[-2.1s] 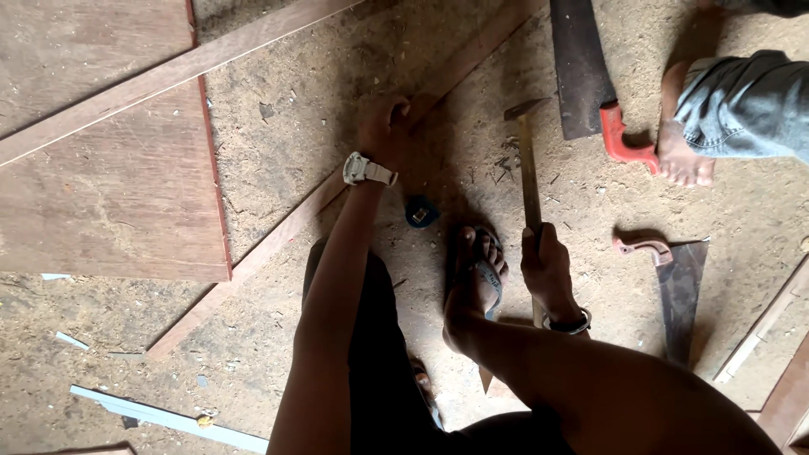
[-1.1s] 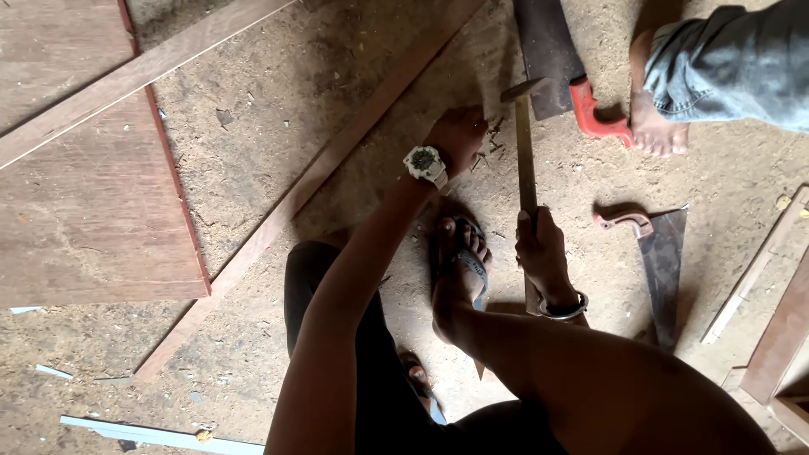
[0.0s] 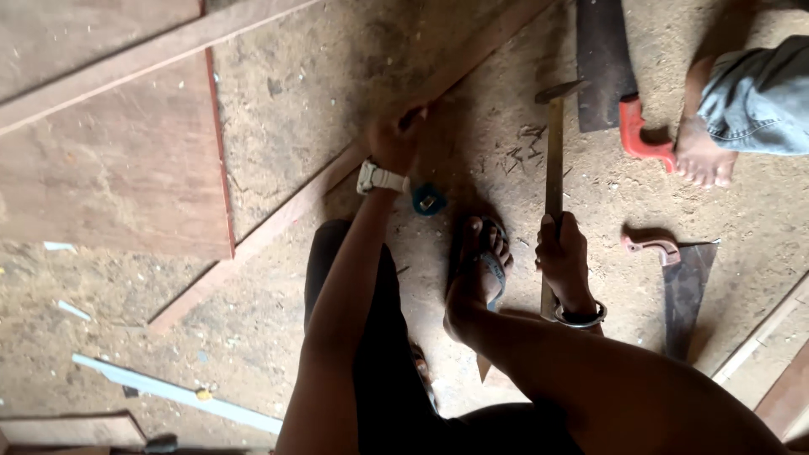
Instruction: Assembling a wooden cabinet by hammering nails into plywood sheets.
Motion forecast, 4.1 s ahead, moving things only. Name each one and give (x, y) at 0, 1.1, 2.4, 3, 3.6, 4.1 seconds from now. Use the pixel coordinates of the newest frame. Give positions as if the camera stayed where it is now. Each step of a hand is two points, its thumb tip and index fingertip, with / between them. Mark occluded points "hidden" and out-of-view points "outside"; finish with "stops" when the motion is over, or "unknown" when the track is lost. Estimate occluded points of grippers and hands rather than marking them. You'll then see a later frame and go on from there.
hammer with wooden handle: (555, 162) (489, 160) (469, 150) (463, 149) (523, 161) (597, 170)
long narrow wooden strip: (363, 147) (358, 154) (355, 158) (350, 157) (360, 146) (380, 133)
left hand: (423, 114)/(425, 102) (427, 105)/(430, 90) (428, 99)/(419, 85) (428, 109)/(410, 78) (429, 111)/(419, 85) (517, 132)/(522, 124)
right hand: (544, 218)/(546, 235) (494, 215)/(503, 219) (482, 215)/(491, 205) (485, 204)/(497, 197) (520, 217)/(528, 219) (574, 221)/(580, 229)

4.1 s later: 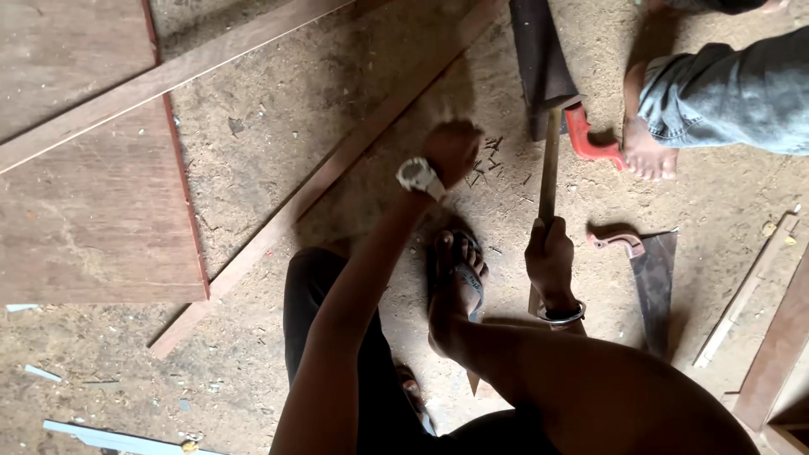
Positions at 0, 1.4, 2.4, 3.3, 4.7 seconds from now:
hammer with wooden handle: (550, 171) (522, 165) (459, 164) (418, 168) (424, 161)
long narrow wooden strip: (344, 155) (338, 160) (334, 168) (326, 174) (323, 175)
left hand: (473, 143)/(477, 135) (370, 123)/(369, 119) (375, 126)/(369, 117) (375, 127)/(361, 114) (377, 143)/(356, 115)
right hand: (536, 221)/(543, 227) (515, 217)/(522, 226) (473, 221)/(480, 222) (438, 228)/(454, 218) (453, 223)/(463, 216)

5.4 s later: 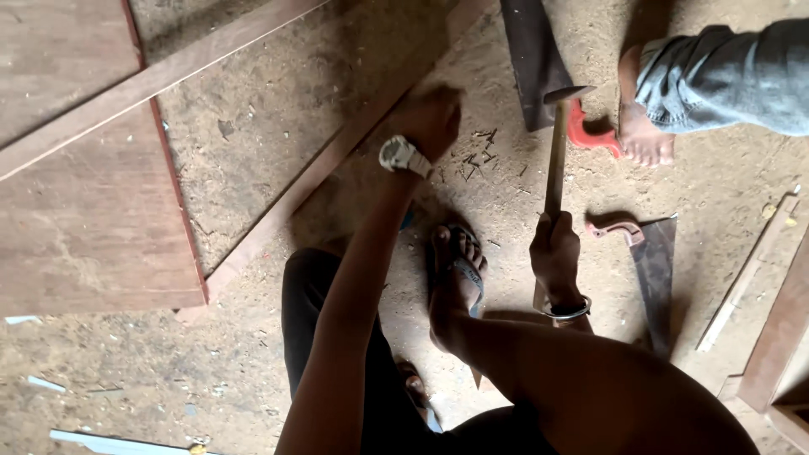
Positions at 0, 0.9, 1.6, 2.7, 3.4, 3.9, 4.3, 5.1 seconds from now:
hammer with wooden handle: (556, 162) (545, 171) (544, 169) (527, 166) (505, 168) (485, 169) (448, 170) (399, 169)
left hand: (452, 103)/(455, 98) (463, 157)/(479, 151) (469, 177)/(480, 161) (366, 109)/(366, 104) (361, 119)/(358, 116) (358, 121)/(355, 117) (359, 123)/(353, 119) (363, 133)/(351, 124)
right hand: (541, 215)/(548, 222) (532, 222)/(537, 233) (531, 219)/(536, 230) (515, 219)/(517, 232) (498, 222)/(502, 237) (484, 220)/(493, 227) (461, 224)/(468, 224) (429, 224)/(440, 220)

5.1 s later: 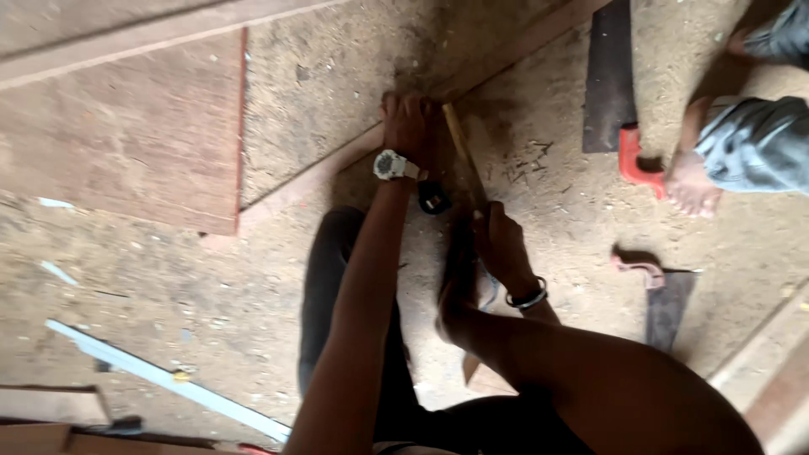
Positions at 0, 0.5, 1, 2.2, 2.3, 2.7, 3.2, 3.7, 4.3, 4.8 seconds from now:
hammer with wooden handle: (464, 155) (462, 159) (453, 155) (457, 155) (469, 160) (533, 181) (589, 188) (572, 184) (585, 187) (584, 184)
long narrow wooden strip: (410, 121) (409, 127) (409, 125) (410, 120) (410, 121) (431, 106) (417, 113) stops
left hand: (435, 114)/(427, 103) (431, 112)/(420, 94) (426, 112)/(417, 93) (426, 118)/(408, 86) (430, 120)/(410, 88) (458, 95)/(445, 70) (514, 138)/(517, 131) (514, 139)/(514, 133) (524, 169)/(530, 160) (519, 176)/(534, 151)
right hand: (481, 214)/(491, 214) (478, 215)/(490, 214) (473, 215)/(487, 212) (476, 218)/(495, 210) (480, 223)/(500, 217) (528, 233)/(538, 239) (568, 235)/(569, 246) (556, 233)/(557, 247) (565, 236)/(562, 250) (564, 234)/(561, 250)

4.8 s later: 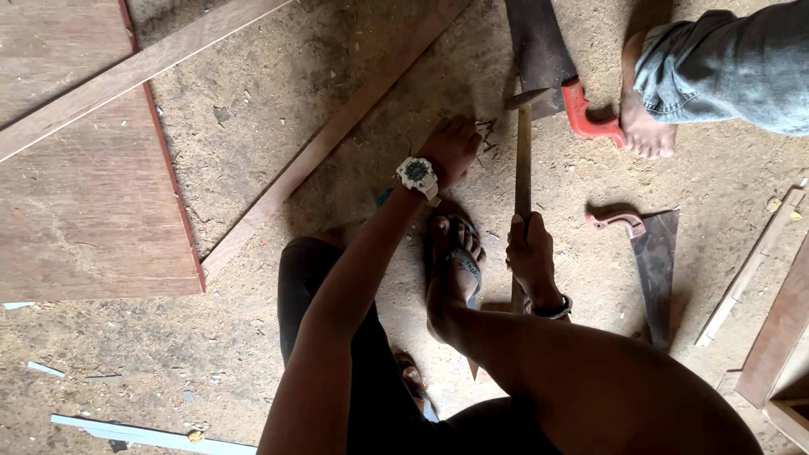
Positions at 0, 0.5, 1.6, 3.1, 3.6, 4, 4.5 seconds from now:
hammer with wooden handle: (523, 162) (524, 163) (521, 164) (421, 167) (372, 175) (366, 176) (371, 168)
long narrow wooden strip: (339, 126) (339, 126) (339, 126) (341, 115) (355, 112) (354, 113) (345, 113)
left hand: (462, 164)/(471, 136) (466, 149)/(468, 144) (457, 149)/(475, 128) (318, 141)/(312, 118) (329, 128)/(318, 114) (326, 140)/(317, 117) (327, 153)/(309, 121)
right hand: (514, 216)/(515, 232) (514, 215)/(518, 231) (512, 216)/(514, 230) (443, 224)/(453, 223) (409, 225)/(420, 214) stops

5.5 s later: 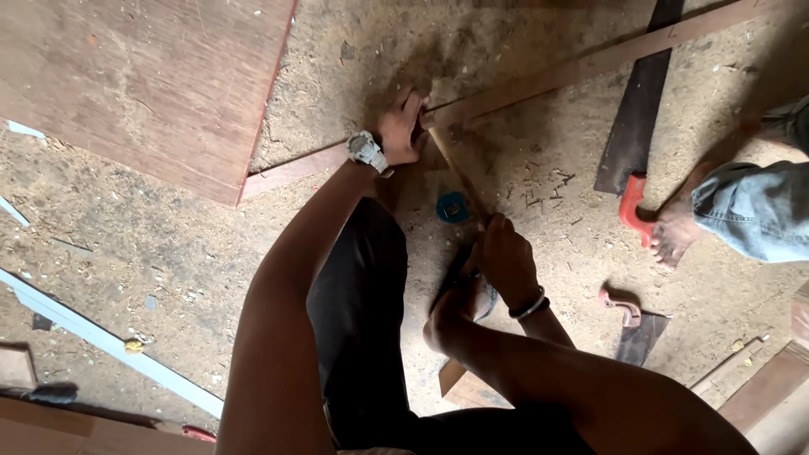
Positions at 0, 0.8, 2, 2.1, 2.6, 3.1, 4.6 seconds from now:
hammer with wooden handle: (456, 172) (548, 212) (596, 235) (594, 234) (584, 227) (579, 221) (591, 226)
long narrow wooden strip: (474, 107) (488, 103) (511, 102) (511, 102) (511, 102) (532, 90) (503, 104)
left hand: (420, 140)/(424, 95) (463, 125)/(467, 99) (532, 197)/(538, 194) (531, 196)/(540, 194) (540, 205)/(554, 189) (446, 109)/(456, 101) (503, 159)/(508, 153)
right hand: (480, 235)/(495, 224) (536, 259)/(542, 264) (571, 276)/(566, 288) (571, 276)/(565, 289) (561, 270)/(556, 284) (559, 268)/(554, 279) (569, 272)/(564, 284)

